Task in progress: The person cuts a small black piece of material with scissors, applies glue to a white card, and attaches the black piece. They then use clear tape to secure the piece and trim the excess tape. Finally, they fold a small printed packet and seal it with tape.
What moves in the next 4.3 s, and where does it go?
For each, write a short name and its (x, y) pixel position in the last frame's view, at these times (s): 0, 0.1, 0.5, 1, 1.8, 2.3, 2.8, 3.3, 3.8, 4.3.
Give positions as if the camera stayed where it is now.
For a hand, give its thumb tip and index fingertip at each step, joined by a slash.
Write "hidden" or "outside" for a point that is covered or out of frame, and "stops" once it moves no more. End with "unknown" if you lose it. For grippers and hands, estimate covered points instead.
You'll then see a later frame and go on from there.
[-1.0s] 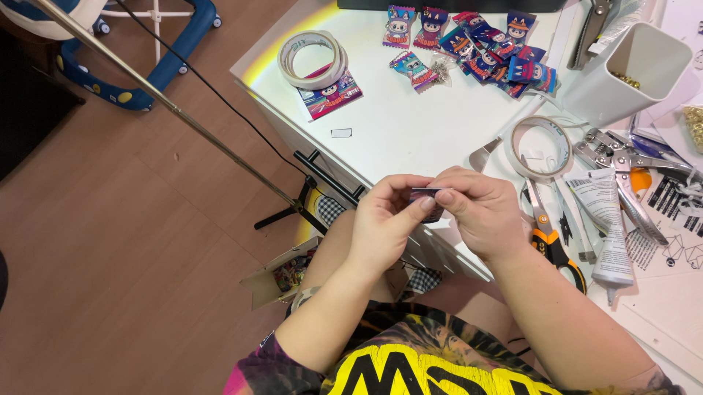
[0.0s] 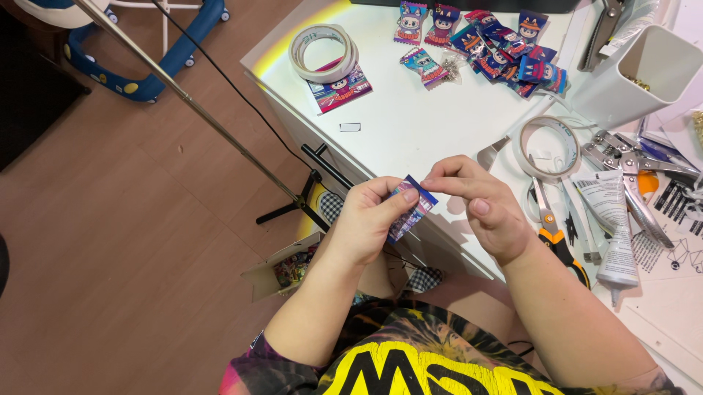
small blue and purple printed packet: (410, 207) (405, 204) (399, 199) (413, 202) (427, 184) (424, 196) (427, 198) (426, 217) (414, 212) (409, 204)
left hand: (422, 191)/(421, 195) (415, 188)/(414, 192) (405, 181)/(406, 187) (421, 187)/(421, 193) (431, 180)/(425, 175) (439, 191)/(436, 188) (441, 193)/(439, 186) (436, 202)/(436, 211) (426, 196)/(428, 204) (421, 188)/(421, 196)
right hand: (478, 207)/(425, 184) (477, 208)/(426, 183) (461, 207)/(439, 174) (446, 183)/(468, 147) (442, 196)/(468, 129) (441, 200)/(467, 143) (446, 192)/(476, 143) (461, 208)/(440, 180) (459, 213)/(434, 196) (433, 215)/(457, 142)

